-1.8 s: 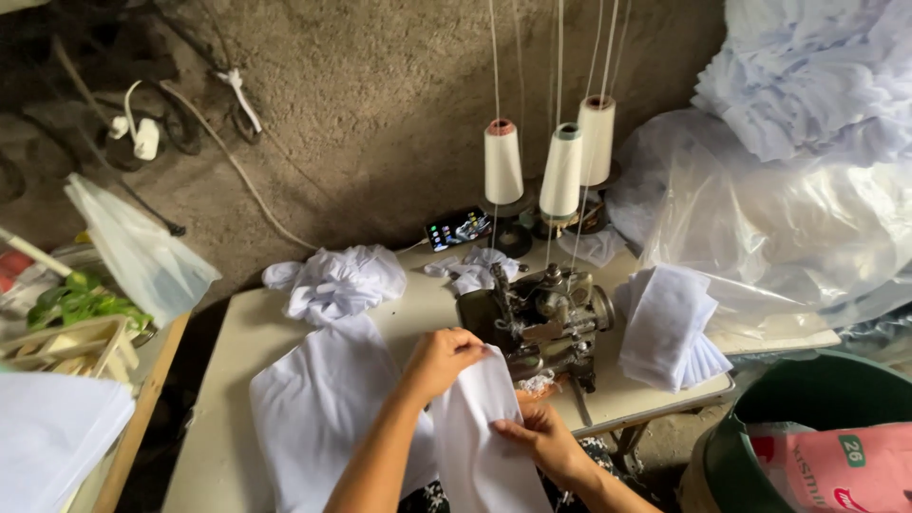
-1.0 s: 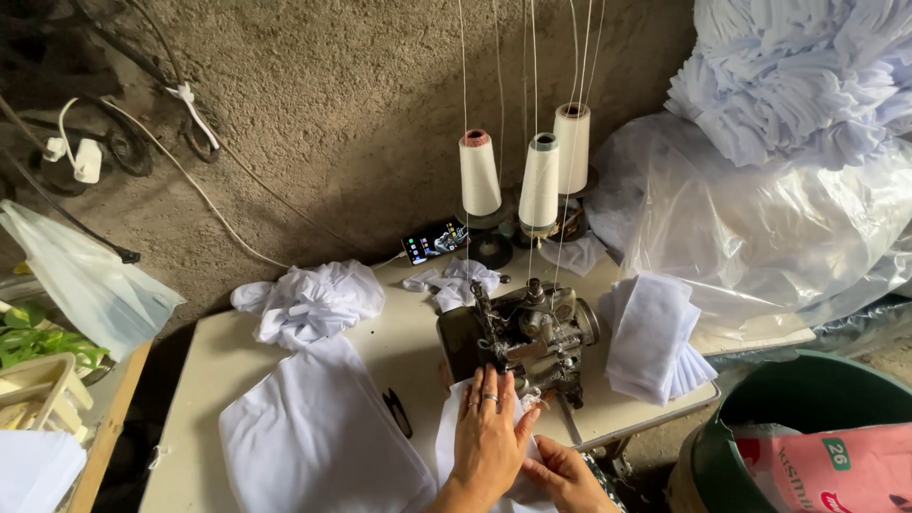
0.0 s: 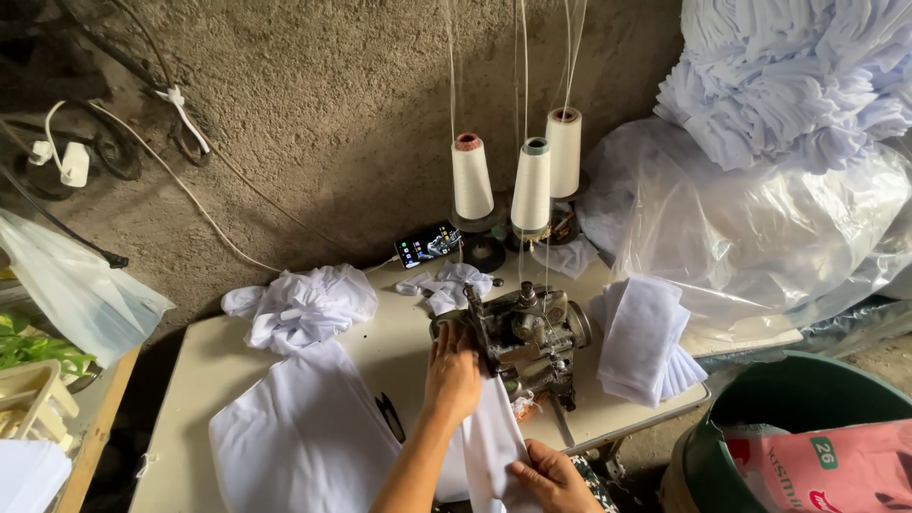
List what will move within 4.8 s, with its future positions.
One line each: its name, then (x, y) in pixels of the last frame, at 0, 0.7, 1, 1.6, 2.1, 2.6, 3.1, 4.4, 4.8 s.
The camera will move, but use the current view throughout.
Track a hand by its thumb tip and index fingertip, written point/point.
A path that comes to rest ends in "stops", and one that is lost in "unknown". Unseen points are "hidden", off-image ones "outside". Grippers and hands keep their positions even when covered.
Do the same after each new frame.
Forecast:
white fabric panel: (487, 435) (474, 411) (453, 398) (468, 447) (434, 472) (424, 474) (400, 466) (436, 451) (466, 447)
left hand: (468, 353)/(467, 320) (440, 309)/(444, 318) (410, 310)/(408, 316) (393, 477)/(377, 448) (366, 413)/(380, 397) (318, 429)/(330, 431) (493, 424)/(492, 390) (475, 372)/(472, 349) (456, 343)/(454, 313)
right hand: (514, 465)/(505, 466) (509, 462)/(512, 470) (475, 436)/(478, 438) (523, 425)/(521, 431) outside/(524, 512) (497, 431)/(486, 404) (504, 423)/(510, 413) (508, 458)/(494, 453) (506, 458)/(494, 455)

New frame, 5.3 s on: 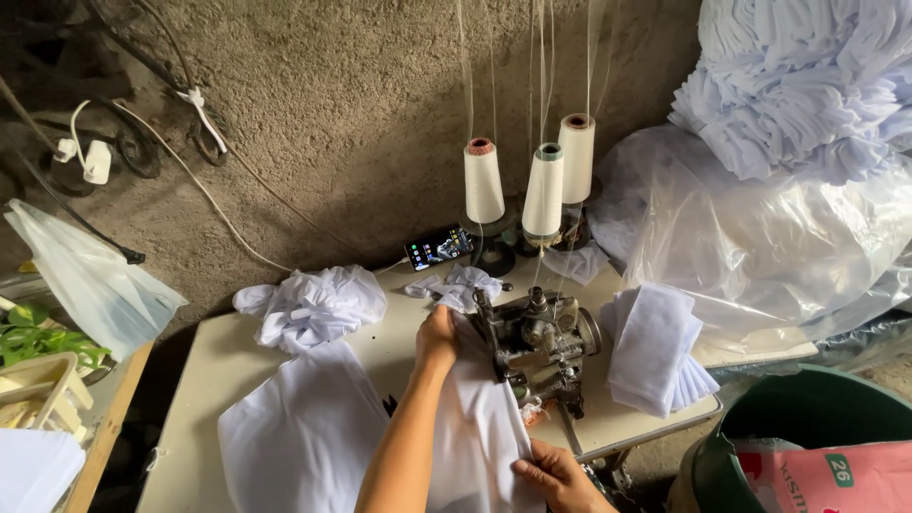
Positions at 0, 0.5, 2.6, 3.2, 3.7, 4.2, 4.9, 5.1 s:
white fabric panel: (475, 427) (439, 420) hidden hidden (453, 408) (454, 419) (466, 411) (465, 404)
left hand: (443, 313)/(450, 323) (391, 337)/(395, 345) unknown
right hand: (516, 465)/(501, 462) (470, 429)/(478, 441) unknown

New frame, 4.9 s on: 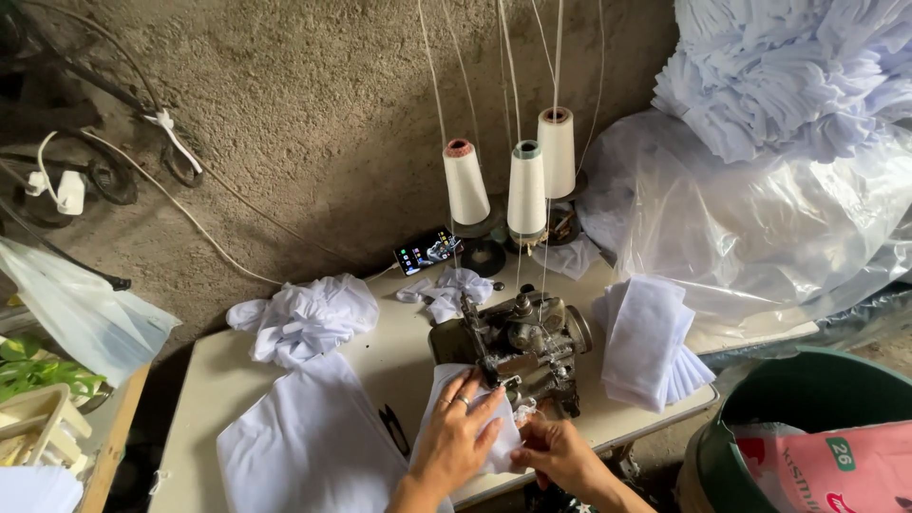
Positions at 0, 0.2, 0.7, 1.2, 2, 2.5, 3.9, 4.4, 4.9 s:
white fabric panel: (459, 425) (457, 418) (456, 414) (459, 426) (418, 443) stops
left hand: (499, 418)/(500, 386) (498, 418)/(501, 396) (504, 419)/(500, 392) (414, 495)/(412, 478) (483, 413)/(487, 398) (501, 418)/(500, 402) (495, 414)/(497, 396) (502, 413)/(499, 401) (504, 415)/(496, 402)
right hand: (507, 457)/(508, 455) (504, 460)/(509, 466) (498, 446)/(501, 450) (501, 440)/(515, 436) (502, 477)/(509, 485) (504, 476)/(496, 476) (503, 474)/(498, 464) (496, 462)/(492, 450) (493, 454)/(497, 462)

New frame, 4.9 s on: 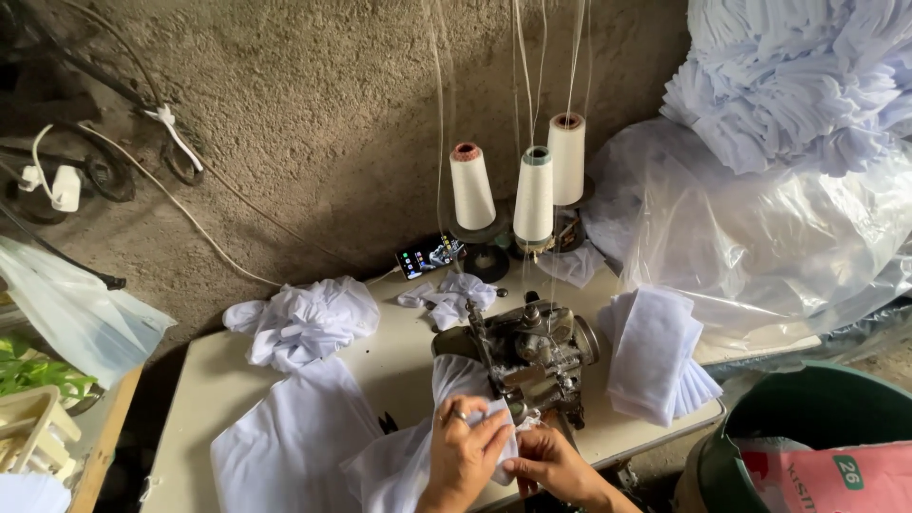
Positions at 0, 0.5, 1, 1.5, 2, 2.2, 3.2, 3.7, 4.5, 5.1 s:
white fabric panel: (420, 449) (420, 452) (418, 449) (418, 454) (420, 452) (419, 450) (515, 466) (505, 479) (301, 478) (316, 487)
left hand: (512, 424)/(504, 412) (510, 433)/(504, 406) (509, 424)/(507, 414) (505, 424)/(506, 412) (513, 432)/(509, 424) (512, 428)/(508, 410) (544, 465)/(528, 431) (515, 493)/(500, 468) (185, 457)/(122, 459) outside
right hand: (501, 465)/(504, 473) (503, 474)/(507, 483) (506, 471)/(502, 480) (509, 466)/(506, 471) (508, 471)/(514, 472) (506, 470)/(504, 466) (533, 411)/(529, 424) (500, 503)/(523, 505) (396, 456)/(382, 421) outside

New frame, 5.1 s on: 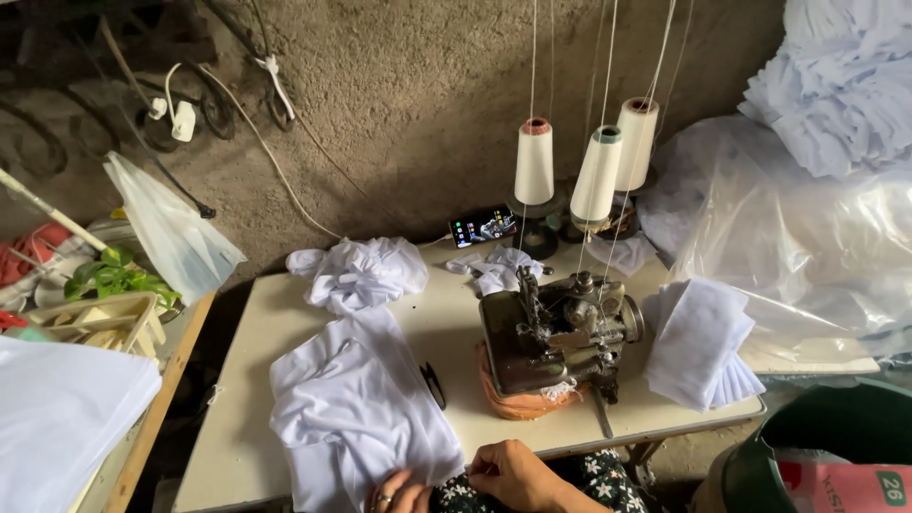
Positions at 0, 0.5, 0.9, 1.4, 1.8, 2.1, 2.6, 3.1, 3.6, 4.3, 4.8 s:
white fabric panel: (363, 413) (355, 413) (368, 431) (392, 464) (448, 403) (445, 426) stops
white fabric strip: (698, 342) (698, 342) (698, 342) (698, 342) (698, 342) (698, 342) (698, 342) (698, 342) (706, 335) (858, 397) (623, 429)
left hand: (426, 486)/(429, 483) (430, 436)/(434, 432) (382, 418)/(388, 414) (314, 491)/(315, 463) (426, 318)/(432, 311) (527, 370)/(523, 367) (575, 399)/(551, 356) (636, 390)/(641, 382) (681, 365)/(672, 358) (716, 385)/(713, 356) (617, 396)/(625, 406)
right hand: (470, 482)/(474, 484) (440, 431)/(440, 428) (484, 449)/(474, 429) (445, 441)/(454, 437) (576, 447)/(524, 432) (528, 437)/(516, 446) (565, 436)/(550, 426) (673, 375)/(681, 375) (716, 361)/(714, 366) (890, 388)/(890, 367) (653, 453)/(655, 340)

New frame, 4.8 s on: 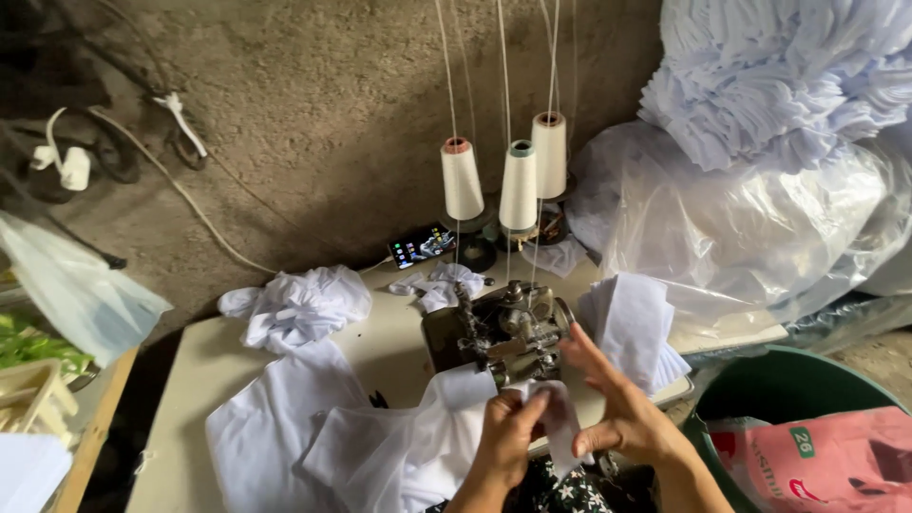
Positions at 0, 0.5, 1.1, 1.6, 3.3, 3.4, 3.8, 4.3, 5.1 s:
white fabric strip: (556, 422) (476, 425) (474, 435) (478, 433) (493, 446) (493, 448) (492, 443) (485, 417) (468, 370)
left hand: (548, 391)/(557, 400) (466, 389)/(466, 388) (436, 378)/(437, 377) (449, 383)/(444, 376) (506, 413)/(477, 379) (511, 413)/(482, 376) (457, 422)/(489, 386) (483, 410)/(489, 393) (480, 410)/(486, 390)
right hand: (577, 439)/(572, 333) (525, 462)/(502, 450) (516, 483)/(499, 476) (512, 492)/(512, 494) unknown

